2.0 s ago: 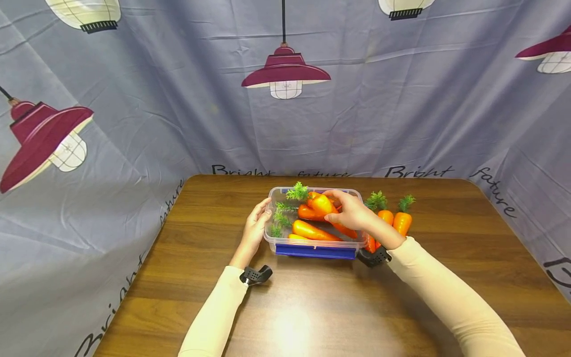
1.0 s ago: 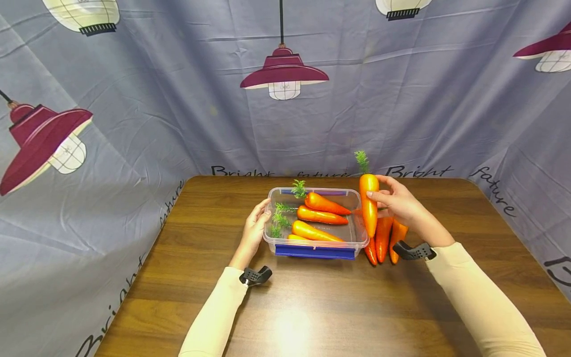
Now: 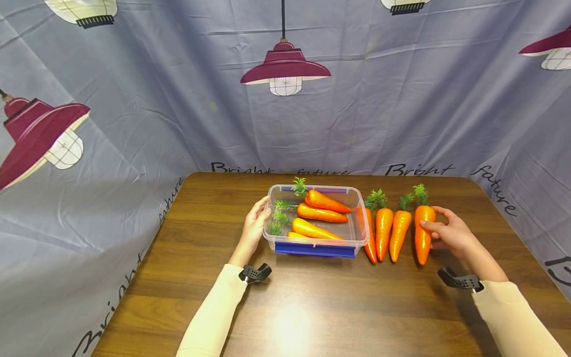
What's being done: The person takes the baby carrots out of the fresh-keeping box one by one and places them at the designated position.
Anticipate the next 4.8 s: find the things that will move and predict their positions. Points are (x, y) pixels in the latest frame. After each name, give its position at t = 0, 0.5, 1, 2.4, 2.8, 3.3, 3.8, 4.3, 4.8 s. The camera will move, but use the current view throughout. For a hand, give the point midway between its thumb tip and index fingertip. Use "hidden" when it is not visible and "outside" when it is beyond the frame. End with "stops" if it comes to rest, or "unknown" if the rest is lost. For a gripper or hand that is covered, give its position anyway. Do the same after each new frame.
orange carrot with green top: (424, 231) (417, 235) (412, 233) (413, 235) (416, 236) stops
right hand: (432, 217) (428, 221) (422, 220) (428, 219) (435, 219) (426, 195) (366, 187) (327, 205) (311, 220)

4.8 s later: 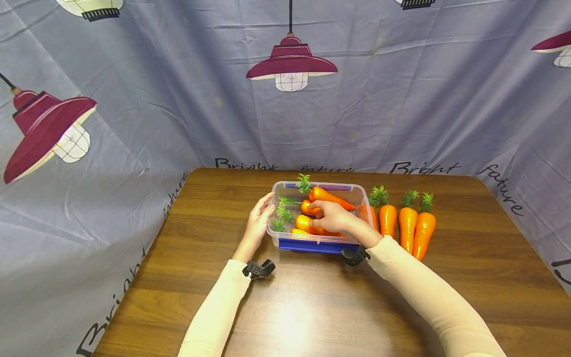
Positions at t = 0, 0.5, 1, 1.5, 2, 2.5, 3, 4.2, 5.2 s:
orange carrot with green top: (315, 227) (314, 227) (315, 227) (320, 216) (327, 205) (350, 197) (383, 200) (445, 229) (435, 232)
right hand: (315, 217) (313, 224) (312, 224) (319, 208) (329, 193) (357, 181) (392, 185) (455, 216) (446, 219)

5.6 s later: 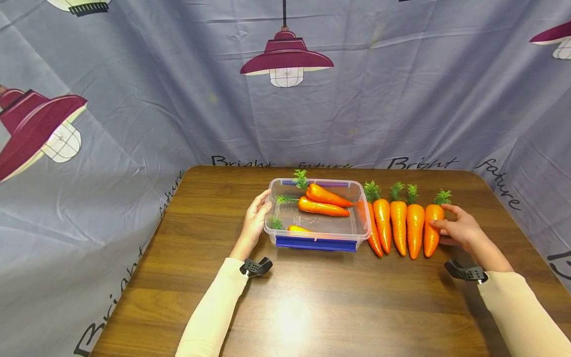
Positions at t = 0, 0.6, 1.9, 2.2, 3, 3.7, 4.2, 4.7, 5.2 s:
dark orange carrot with green top: (326, 196) (326, 196) (326, 196) (326, 196) (322, 195) (315, 211) stops
right hand: (446, 215) (448, 217) (415, 189) (387, 181) (332, 194) (323, 210) (316, 209) (319, 208) (321, 200)

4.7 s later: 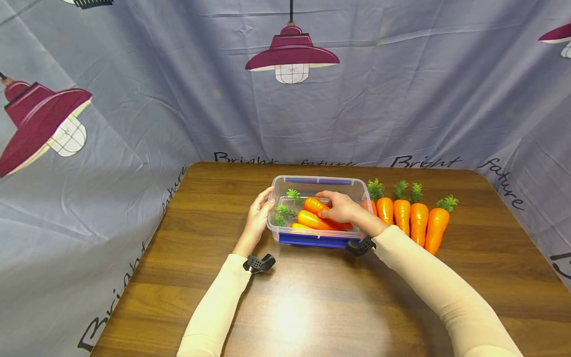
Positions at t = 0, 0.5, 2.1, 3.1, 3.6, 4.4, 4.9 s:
dark orange carrot with green top: (321, 209) (323, 205) (412, 202) (458, 229) (456, 231) stops
right hand: (323, 206) (324, 198) (422, 188) (467, 215) (467, 216) (468, 217) (472, 218)

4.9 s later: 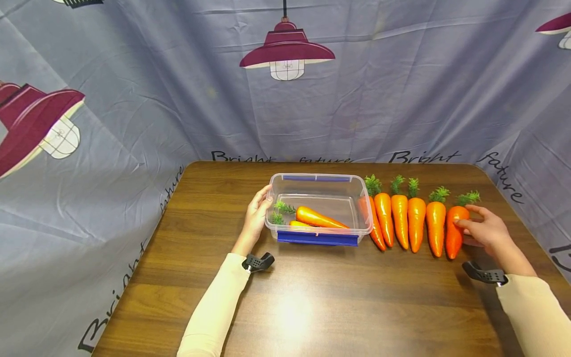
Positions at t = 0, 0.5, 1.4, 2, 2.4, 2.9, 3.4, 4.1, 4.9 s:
orange carrot with green top: (318, 218) (318, 218) (318, 218) (318, 218) (318, 218) (318, 218) (315, 217) (314, 214) (329, 195)
right hand: (471, 214) (471, 213) (427, 184) (347, 182) (319, 198) (312, 207) (314, 215) (314, 211) (330, 181)

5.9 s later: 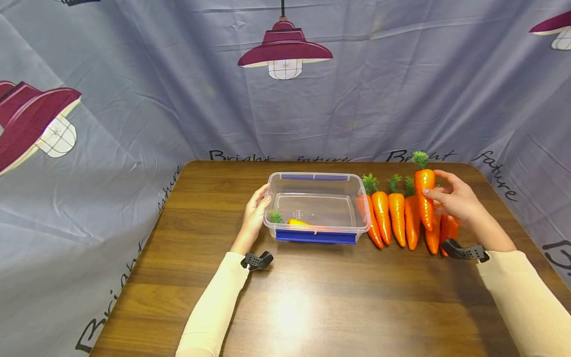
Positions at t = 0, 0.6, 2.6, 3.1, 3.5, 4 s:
orange carrot with green top: (426, 196) (462, 218) (468, 232) stops
right hand: (434, 180) (475, 200) (488, 219) (488, 199) (436, 177) (353, 178)

